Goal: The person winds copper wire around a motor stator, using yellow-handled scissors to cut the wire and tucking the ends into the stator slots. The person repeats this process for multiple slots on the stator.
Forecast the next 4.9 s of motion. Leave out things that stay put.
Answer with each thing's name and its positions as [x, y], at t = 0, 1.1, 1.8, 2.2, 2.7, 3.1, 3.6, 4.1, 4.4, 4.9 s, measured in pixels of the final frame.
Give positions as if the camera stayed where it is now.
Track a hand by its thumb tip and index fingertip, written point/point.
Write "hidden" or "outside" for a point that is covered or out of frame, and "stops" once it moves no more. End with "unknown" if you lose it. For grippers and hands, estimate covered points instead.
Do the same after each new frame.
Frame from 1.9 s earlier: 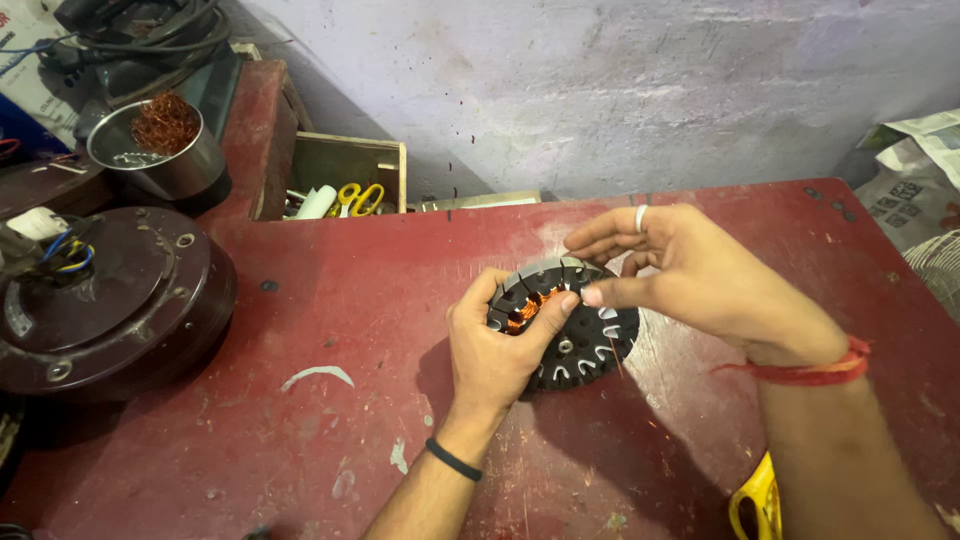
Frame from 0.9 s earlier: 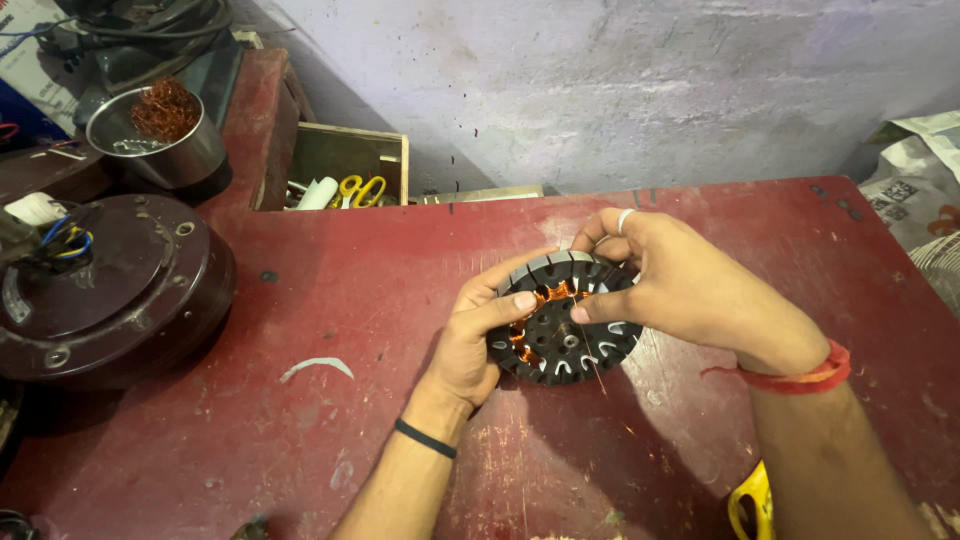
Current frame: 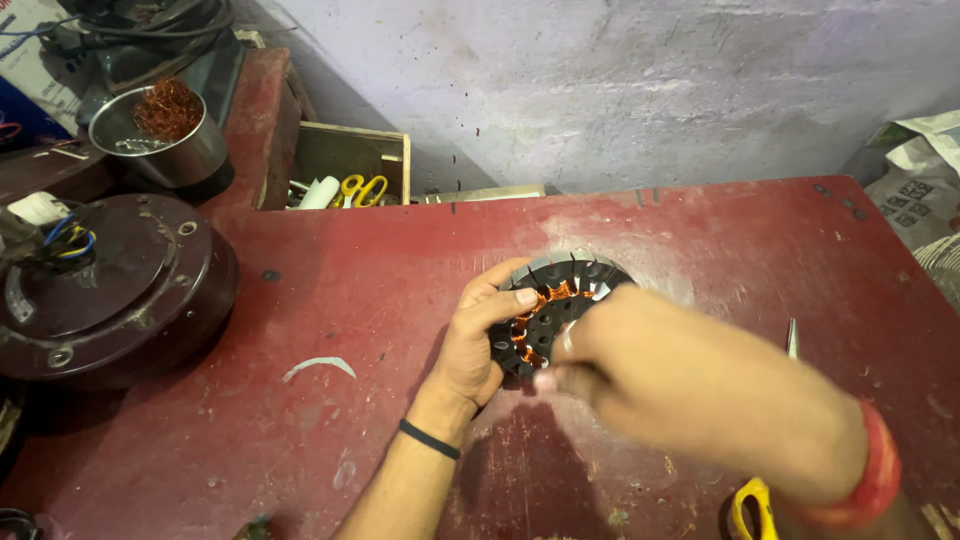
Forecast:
black motor stator with copper windings: [558, 315] [622, 316] [594, 311] [604, 360] [593, 388] [596, 405] [594, 407] [596, 402] [608, 411] [609, 414]
large yellow-handled scissors: [759, 495] [759, 495] [759, 495] [759, 495] [759, 495] [759, 495] [862, 504] outside outside outside
left hand: [528, 296]/[553, 267] [590, 281]/[588, 270] [607, 237]/[557, 234] [599, 289]/[558, 303] [588, 337]/[546, 349] [569, 346]/[545, 338] [556, 345]/[524, 317] [567, 340]/[535, 327] [591, 349]/[548, 340] [597, 356]/[553, 342]
right hand: [572, 380]/[573, 390] [655, 288]/[629, 260] [621, 257]/[623, 240] [629, 315]/[631, 288] [628, 354]/[604, 319] [644, 364]/[637, 319] [891, 509]/[841, 452] outside/[954, 346] outside/[947, 379] [793, 375]/[762, 334]

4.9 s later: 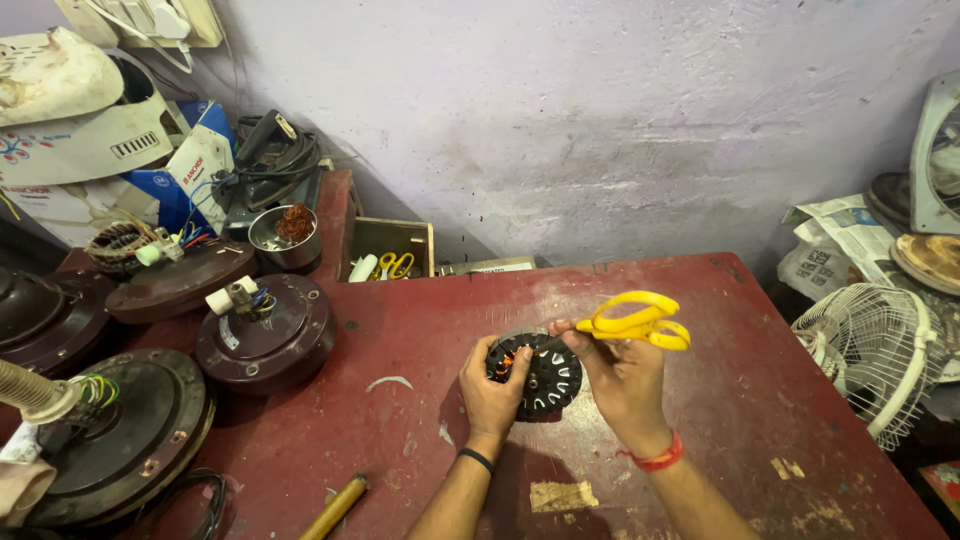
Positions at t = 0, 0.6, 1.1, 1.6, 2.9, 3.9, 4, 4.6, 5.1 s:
large yellow-handled scissors: [618, 326] [622, 448] [646, 432] [630, 431] [631, 380] [635, 392] stops
left hand: [528, 347]/[511, 345] [531, 349]/[509, 346] [532, 348]/[513, 348] [530, 348]/[513, 350] [523, 352]/[509, 330] [532, 381]/[547, 356] [534, 383]/[549, 355] stops
right hand: [570, 337]/[565, 327] [567, 389]/[554, 381] [579, 359]/[581, 350] [570, 361]/[568, 361] [630, 402]/[649, 392] [576, 336]/[582, 330] [571, 325]/[575, 319] [555, 315]/[560, 311] [541, 316]/[541, 311]

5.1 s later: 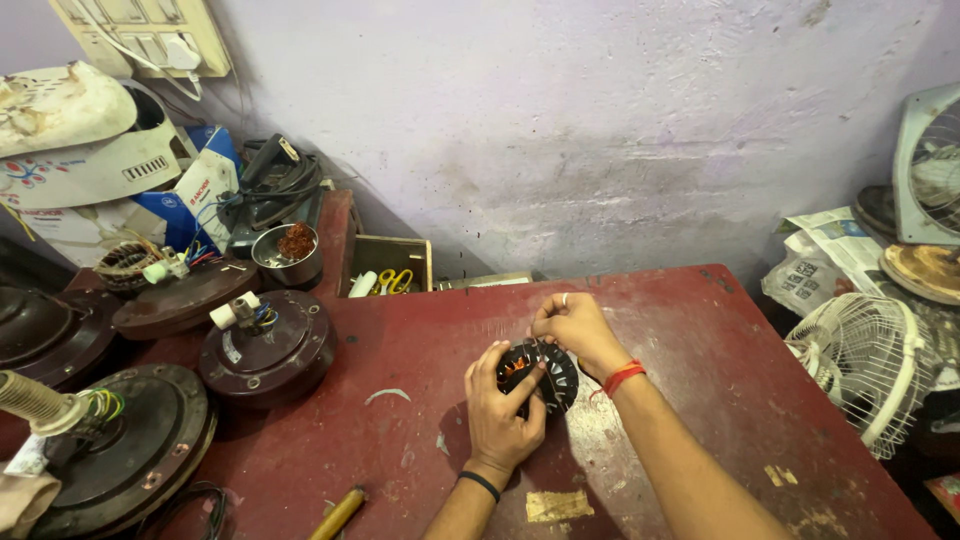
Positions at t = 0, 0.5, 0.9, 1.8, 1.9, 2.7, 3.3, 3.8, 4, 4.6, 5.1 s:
left hand: [534, 395]/[541, 366] [534, 398]/[530, 362] [534, 376]/[530, 364] [537, 383]/[532, 364] [537, 384]/[531, 373] [540, 395]/[532, 388] [540, 370]/[543, 333] [535, 365]/[532, 349] stops
right hand: [535, 328]/[535, 324] [528, 326]/[534, 323] [527, 328]/[529, 328] [546, 348]/[536, 348] [548, 358]/[538, 355] [562, 458]/[561, 440] [549, 424]/[545, 424] [539, 454]/[541, 461] [536, 472]/[539, 469] [515, 477]/[517, 474] [518, 442]/[515, 448]

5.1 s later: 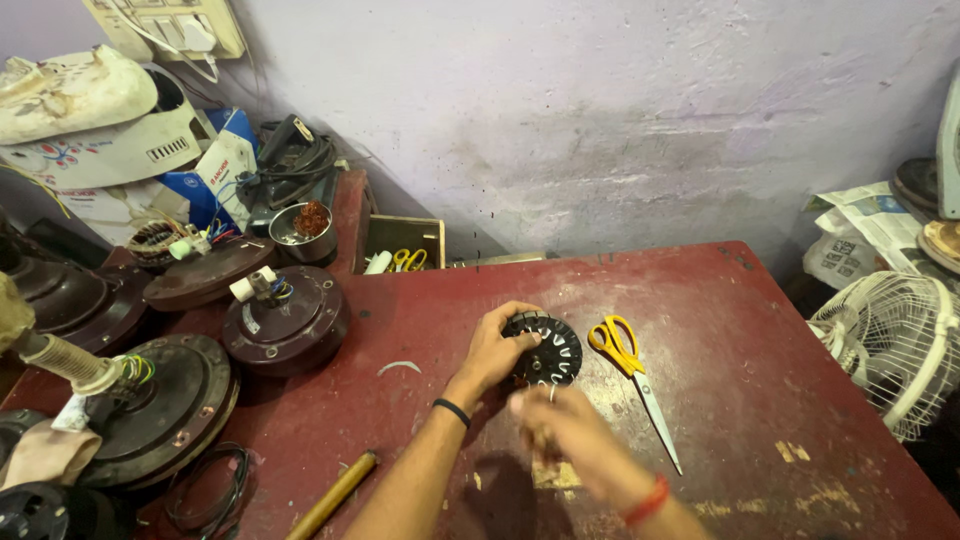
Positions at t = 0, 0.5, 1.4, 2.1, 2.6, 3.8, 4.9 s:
black motor stator with copper windings: [540, 354] [541, 355] [556, 370] [548, 369] [548, 372] [534, 362] [547, 375]
left hand: [536, 338]/[538, 317] [543, 341]/[541, 318] [561, 372]/[559, 341] [550, 368]/[553, 347] [544, 370]/[552, 335] [525, 342]/[518, 328] [540, 369]/[548, 341]
right hand: [523, 410]/[520, 415] [554, 375]/[552, 376] [579, 331]/[587, 332] [571, 354]/[569, 337] [559, 368]/[556, 361] [535, 405]/[532, 401] [640, 429]/[644, 437]

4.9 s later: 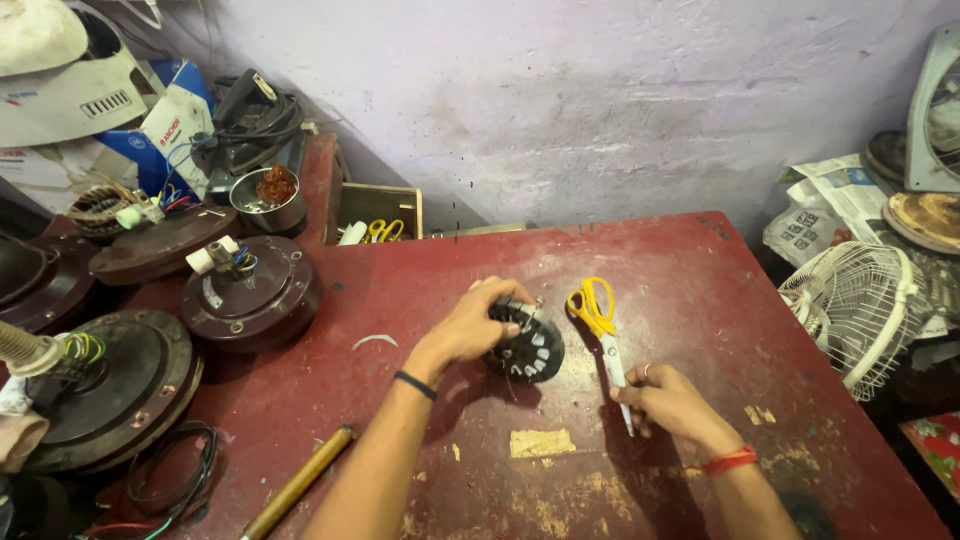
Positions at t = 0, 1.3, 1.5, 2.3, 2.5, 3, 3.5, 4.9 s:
black motor stator with copper windings: [525, 339] [499, 377] [506, 375] [527, 338] [522, 330] stops
large yellow-handled scissors: [606, 336] [575, 279] [569, 273] [626, 309] [612, 316] stops
left hand: [518, 333]/[527, 305] [484, 391]/[491, 365] [482, 385]/[494, 360] [524, 334]/[517, 304] [519, 310]/[506, 299] [516, 312]/[501, 300] [524, 327]/[511, 305] [525, 330]/[511, 302]
right hand: [615, 391]/[618, 398] [522, 343]/[530, 329] [523, 329]/[532, 320] [619, 363]/[634, 363] [592, 342]/[608, 335] [516, 368]/[518, 367] [576, 335]/[581, 332] [526, 332]/[529, 325]

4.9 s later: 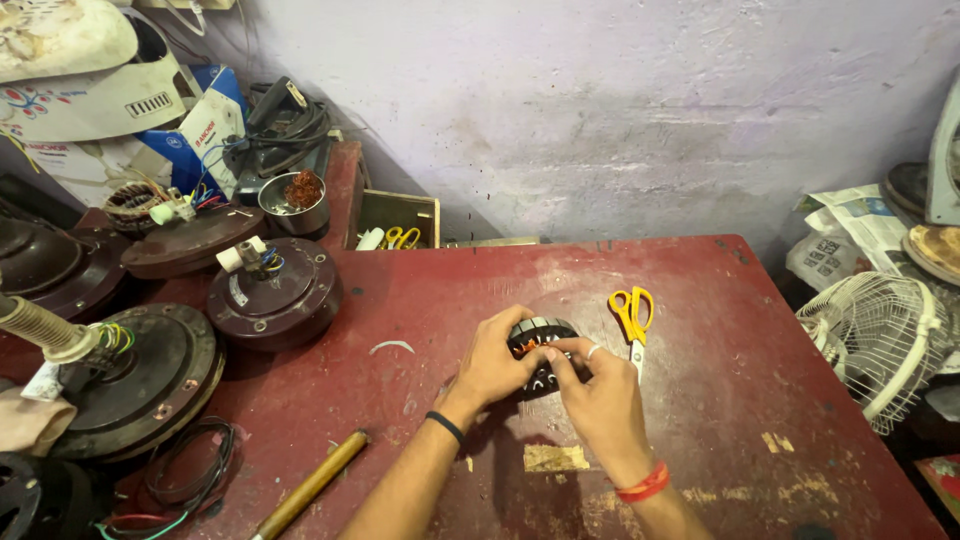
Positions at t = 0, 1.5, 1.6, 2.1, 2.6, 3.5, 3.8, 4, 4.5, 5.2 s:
black motor stator with copper windings: [543, 354] [523, 356] [522, 358] [541, 357] [553, 354] [554, 357] [559, 355] [553, 358] [544, 357] [542, 357]
large yellow-handled scissors: [636, 339] [636, 339] [636, 339] [636, 339] [626, 335] [660, 331] [686, 333] [685, 356] [631, 425] [632, 404]
left hand: [549, 350]/[536, 321] [522, 338]/[514, 312] [523, 335]/[511, 316] [541, 340]/[540, 315] [543, 350]/[557, 314] [553, 345]/[560, 318] [554, 344]/[558, 318] [553, 342]/[554, 316] [540, 339]/[539, 320] [540, 339]/[537, 321]
right hand: [552, 353]/[554, 345] [541, 410]/[535, 407] [537, 424]/[533, 419] [596, 394]/[608, 388] [630, 379]/[645, 394] [576, 339]/[576, 331] [588, 338]/[597, 332] [581, 348]/[591, 343] [563, 363]/[570, 351] [569, 343]/[571, 339]

